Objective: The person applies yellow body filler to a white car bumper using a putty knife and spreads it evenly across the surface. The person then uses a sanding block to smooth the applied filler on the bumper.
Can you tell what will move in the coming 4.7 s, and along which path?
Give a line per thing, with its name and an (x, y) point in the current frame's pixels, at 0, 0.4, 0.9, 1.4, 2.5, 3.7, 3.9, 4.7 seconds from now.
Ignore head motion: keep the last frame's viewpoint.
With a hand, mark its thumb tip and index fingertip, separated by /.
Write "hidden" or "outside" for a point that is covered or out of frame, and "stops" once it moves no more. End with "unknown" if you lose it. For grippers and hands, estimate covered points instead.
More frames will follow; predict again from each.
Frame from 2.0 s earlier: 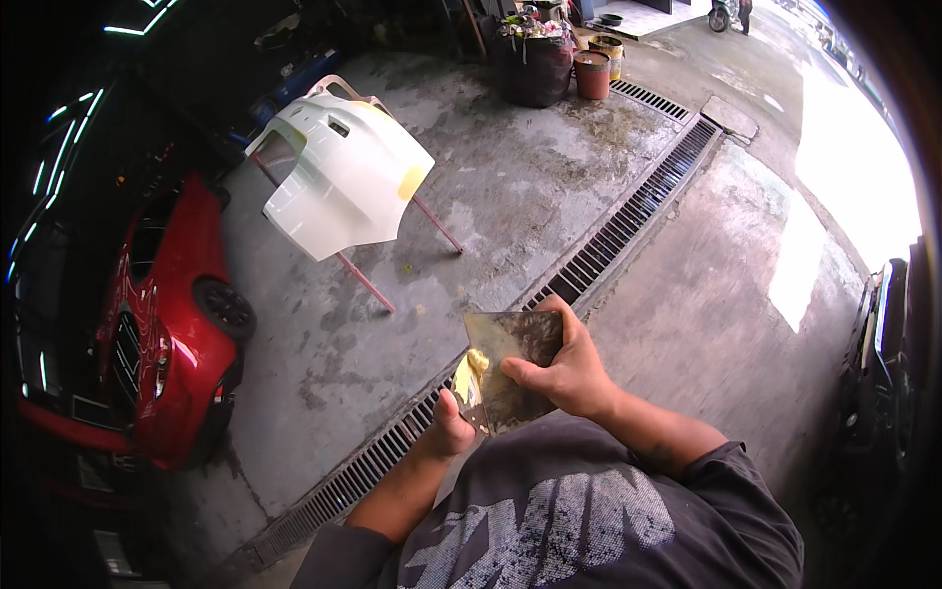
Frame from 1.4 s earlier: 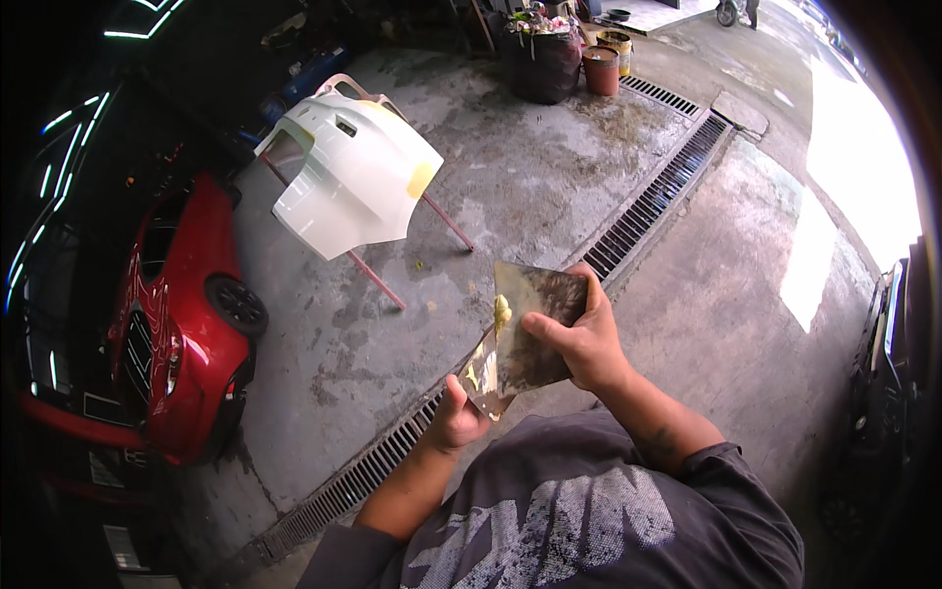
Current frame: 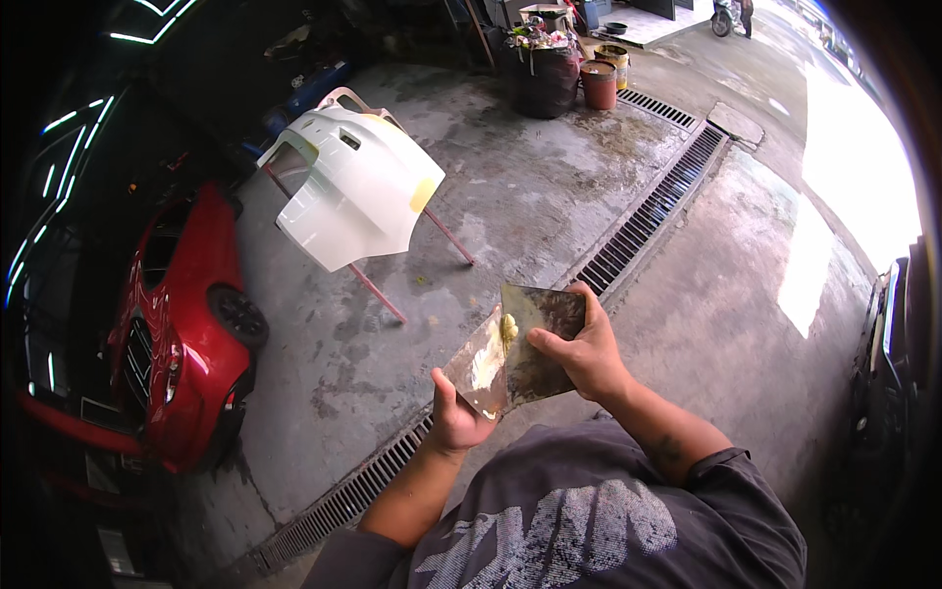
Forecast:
dark stained metal filler spreader: (540, 339) (517, 372) (499, 384) (547, 348) (508, 379) (551, 378) (556, 372) (529, 388)
rusty metal spreader with pale filler smear: (480, 368) (501, 317) (490, 323) (489, 353) hidden (505, 354) (512, 352) (472, 364)
left hand: (418, 367)/(495, 321) (429, 363)/(509, 314) (421, 344)/(502, 307) (476, 350)/(464, 323) (441, 366)/(524, 338) (466, 331)/(478, 322) (480, 336)/(496, 325) (407, 372)/(500, 305)
right hand: (532, 329)/(551, 300) (508, 368)/(527, 332) (498, 371)/(515, 327) (547, 337)/(564, 317) (500, 376)/(516, 335) (547, 366)/(551, 339) (551, 361)/(557, 335) (524, 372)/(532, 345)

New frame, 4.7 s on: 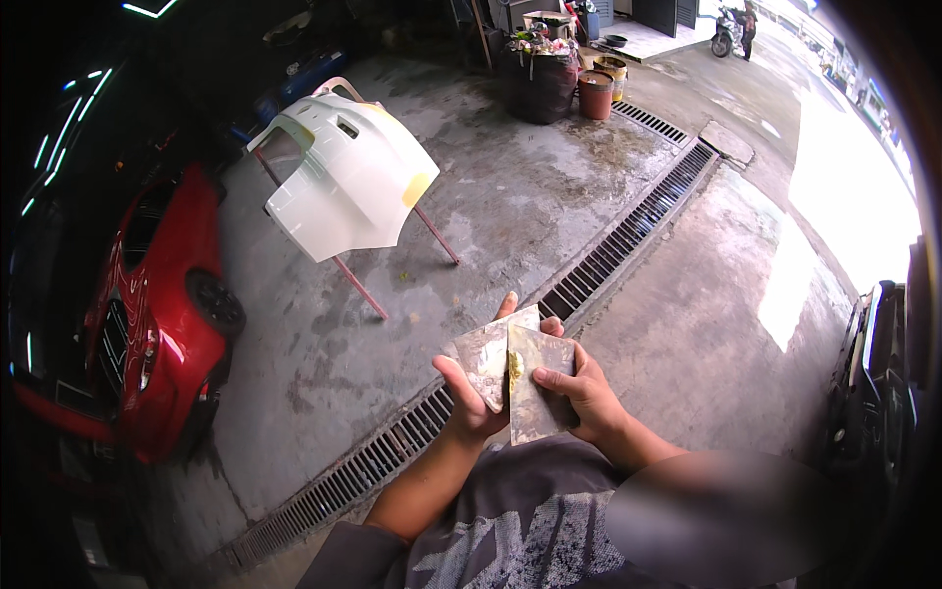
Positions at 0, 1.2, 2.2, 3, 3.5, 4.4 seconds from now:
dark stained metal filler spreader: (540, 383) (564, 325) (548, 316) (597, 105) (563, 44) (537, 7)
rusty metal spreader with pale filler smear: (487, 355) (511, 378) (500, 330) (574, 107) (541, 67) (536, 8)
left hand: (421, 361)/(514, 297) (460, 374)/(532, 332) (486, 312)/(499, 313) (573, 111)/(575, 110) (541, 70)/(542, 71) (544, 15)/(542, 13)
right hand: (538, 366)/(542, 340) (557, 314)/(567, 291) (568, 297)/(551, 291) (614, 120)/(596, 96) (579, 58)/(570, 46) (543, 11)/(534, 4)

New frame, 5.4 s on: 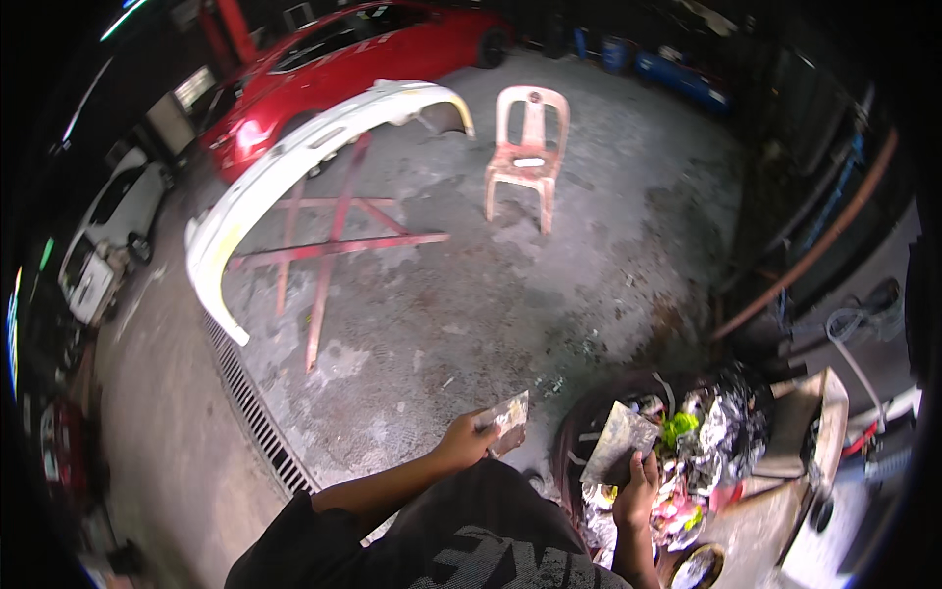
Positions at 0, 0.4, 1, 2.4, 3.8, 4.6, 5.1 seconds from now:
dark stained metal filler spreader: (620, 445) (472, 454) (313, 494) (175, 422) (113, 464) (105, 517) (97, 530)
rusty metal spreader with pale filler smear: (505, 423) (501, 443) hidden hidden hidden hidden hidden
small folded piece of sandpaper: hidden hidden hidden (273, 147) (108, 450) (99, 506) (91, 520)
left hand: (500, 424)/(504, 418) (455, 465)/(463, 446) (313, 504)/(311, 493) (168, 420)/(171, 409) (109, 455)/(106, 453) (100, 508)/(102, 510) (93, 523)/(94, 523)
right hand: (638, 454)/(636, 441) (502, 458)/(496, 447) (352, 494)/(360, 471) (269, 153)/(273, 145) (108, 446)/(104, 448) (97, 506)/(97, 507) (90, 520)/(90, 521)

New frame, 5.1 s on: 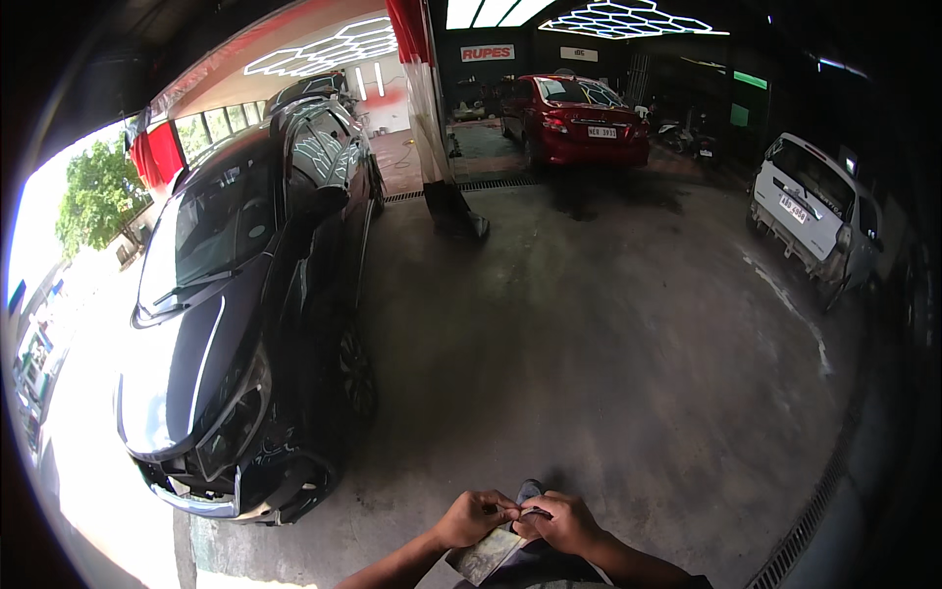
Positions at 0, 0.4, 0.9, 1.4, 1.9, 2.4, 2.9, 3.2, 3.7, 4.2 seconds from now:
dark stained metal filler spreader: (483, 555) (432, 345) (414, 223) (418, 171) (398, 160) (390, 146) (399, 137) (398, 131) (404, 125) (406, 123)
small folded piece of sandpaper: (527, 514) (474, 317) (439, 208) (436, 164) (408, 152) (400, 140) (408, 133) (407, 127) (411, 121) (411, 119)
left hand: (515, 514)/(517, 513) (467, 326)/(468, 334) (432, 213)/(436, 214) (430, 166)/(432, 166) (405, 155)/(406, 157) (398, 142)/(399, 143) (406, 133)/(407, 135) (404, 128)/(405, 129) (409, 122)/(410, 123) (410, 119)/(410, 120)
right hand: (526, 515)/(522, 504) (469, 319)/(466, 312) (435, 209)/(436, 203) (433, 164)/(433, 162) (407, 150)/(407, 149) (400, 140)/(400, 138) (409, 134)/(409, 132) (407, 127)/(407, 125) (411, 122)/(411, 120) (411, 119)/(412, 118)

